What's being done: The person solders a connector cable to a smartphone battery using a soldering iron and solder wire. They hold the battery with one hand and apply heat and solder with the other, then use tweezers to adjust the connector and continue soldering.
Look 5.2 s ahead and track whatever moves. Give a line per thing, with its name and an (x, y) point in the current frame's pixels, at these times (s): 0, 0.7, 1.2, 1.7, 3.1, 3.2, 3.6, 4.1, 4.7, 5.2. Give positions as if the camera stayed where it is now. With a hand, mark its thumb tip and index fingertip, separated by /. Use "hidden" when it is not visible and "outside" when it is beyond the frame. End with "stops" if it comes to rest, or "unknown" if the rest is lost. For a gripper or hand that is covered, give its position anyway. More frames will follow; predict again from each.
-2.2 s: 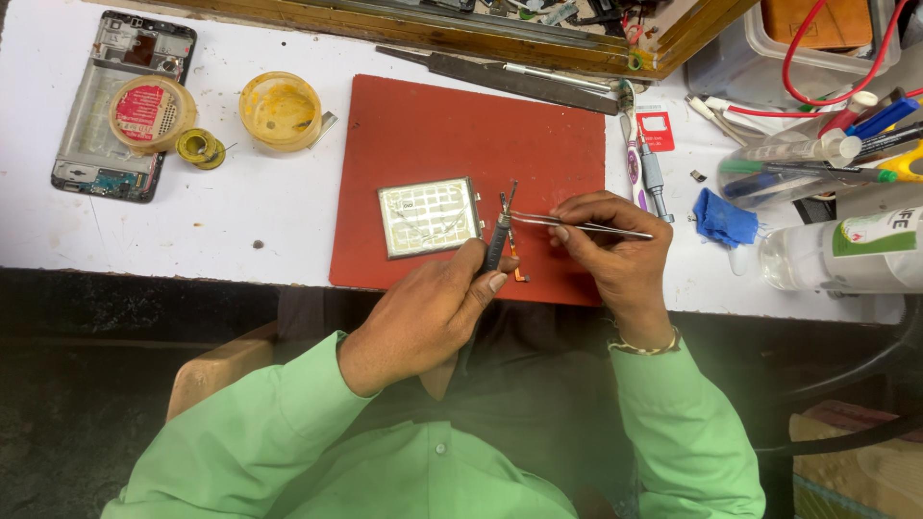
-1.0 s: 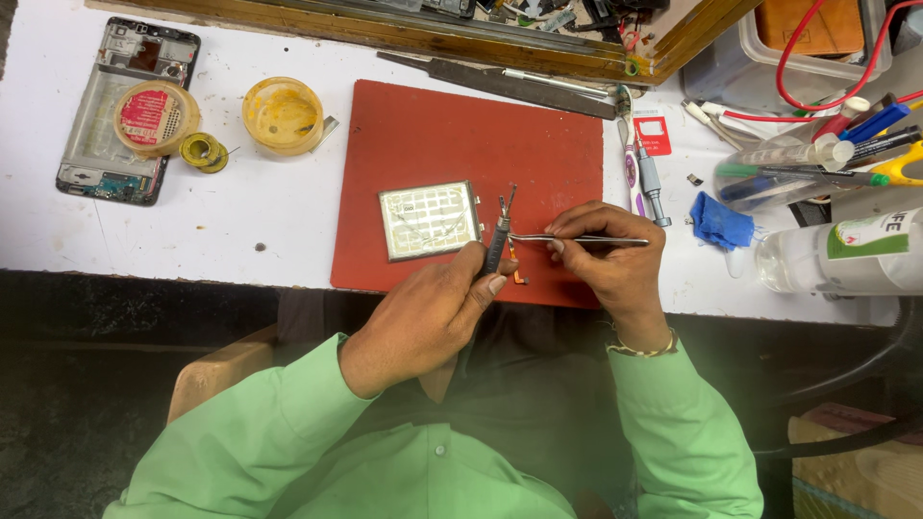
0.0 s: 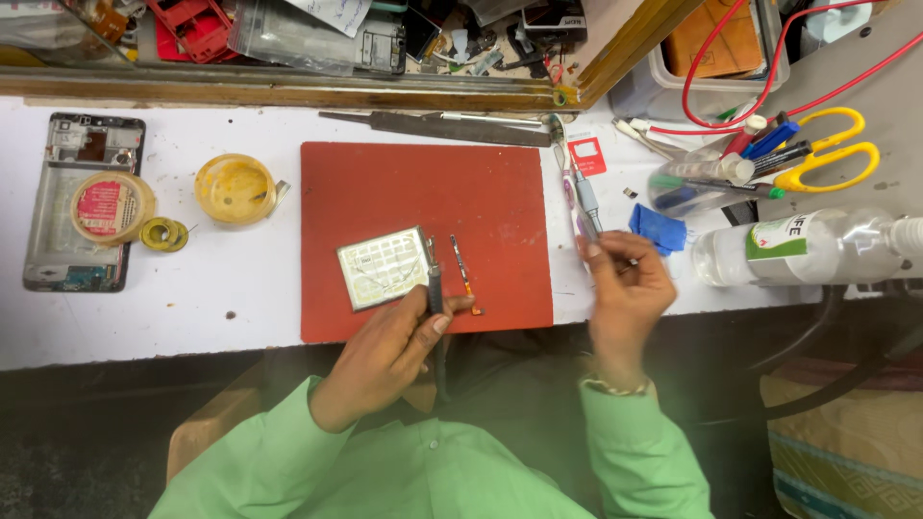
soldering iron with dark handle: (436, 294) (484, 290) (560, 358) (516, 301) (538, 287) (531, 289) (515, 293) (507, 293) stops
metal tweezers: (584, 225) (560, 229) stops
silver phone battery: (385, 267) (385, 267) (385, 267) (394, 266) (413, 259) stops
left hand: (445, 313)/(434, 323) (500, 312)/(512, 312) (533, 391)/(511, 368) (404, 299)/(395, 236) (422, 295)/(430, 248) (420, 295)/(430, 250) (420, 296)/(433, 247) (417, 296)/(431, 249) (416, 296)/(429, 252) (416, 296)/(426, 258)
right hand: (594, 247)/(603, 244) (447, 493)/(462, 461) (573, 431)/(583, 375) (483, 318)/(498, 308) (520, 286)/(535, 253) (514, 283)/(525, 253) (502, 287)/(508, 263) (493, 284)/(496, 262) (493, 285)/(495, 263) (489, 288)/(489, 266)

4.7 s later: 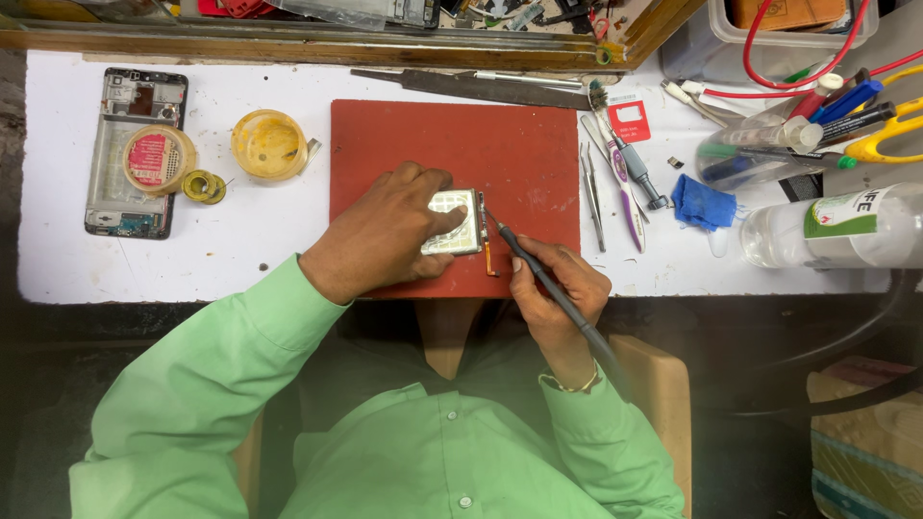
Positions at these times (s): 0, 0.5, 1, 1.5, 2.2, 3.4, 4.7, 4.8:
left hand: (442, 262)/(458, 219) (442, 262)/(454, 224) (441, 264)/(454, 224) (442, 263)/(452, 224) (436, 262)/(440, 228) (440, 259)/(449, 224) (418, 258)/(413, 182) (416, 259)/(413, 182)

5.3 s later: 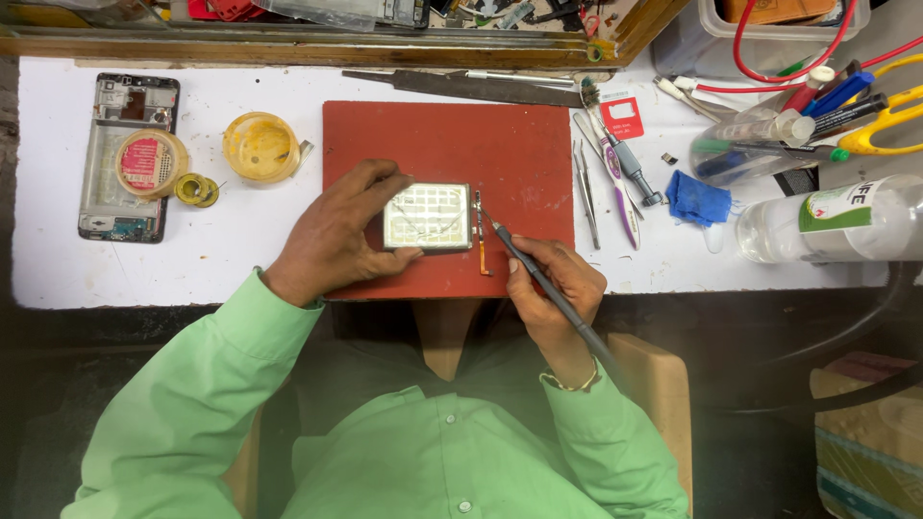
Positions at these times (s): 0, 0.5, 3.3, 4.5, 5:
soldering iron with dark handle: (528, 264) (526, 265) (509, 258) (591, 238) (569, 240)
small yellow solder wire spool: (196, 190) (196, 190) hidden (223, 179) (420, 232)
right hand: (517, 258)/(518, 234) (513, 258)/(514, 232) (504, 259)/(501, 244) (623, 235)/(595, 229) (606, 239)/(577, 235)

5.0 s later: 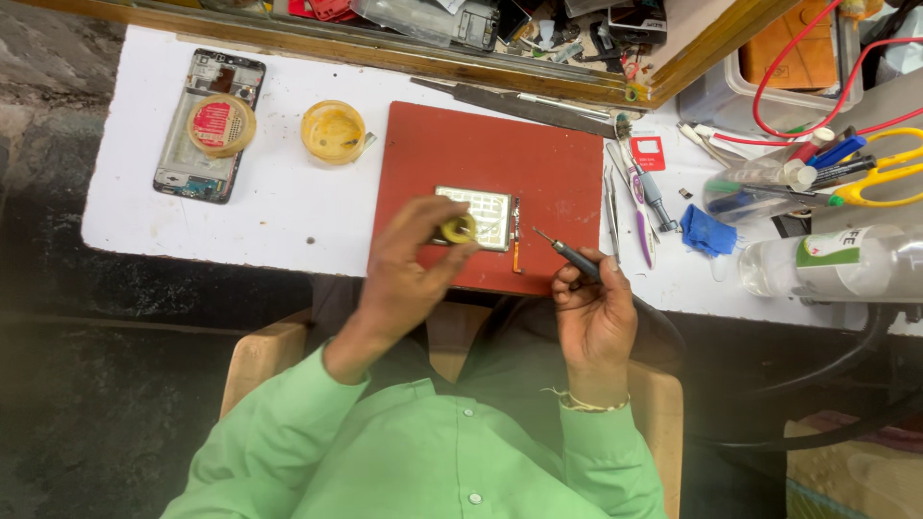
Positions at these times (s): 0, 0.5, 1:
soldering iron with dark handle: (581, 261) (568, 262) (405, 157)
small yellow solder wire spool: (459, 228) (427, 228) (322, 166)
left hand: (470, 242)/(462, 206) (445, 236)/(433, 210) (343, 156)/(330, 130)
right hand: (616, 263)/(589, 256) (586, 260)/(568, 246) (342, 136)/(346, 123)

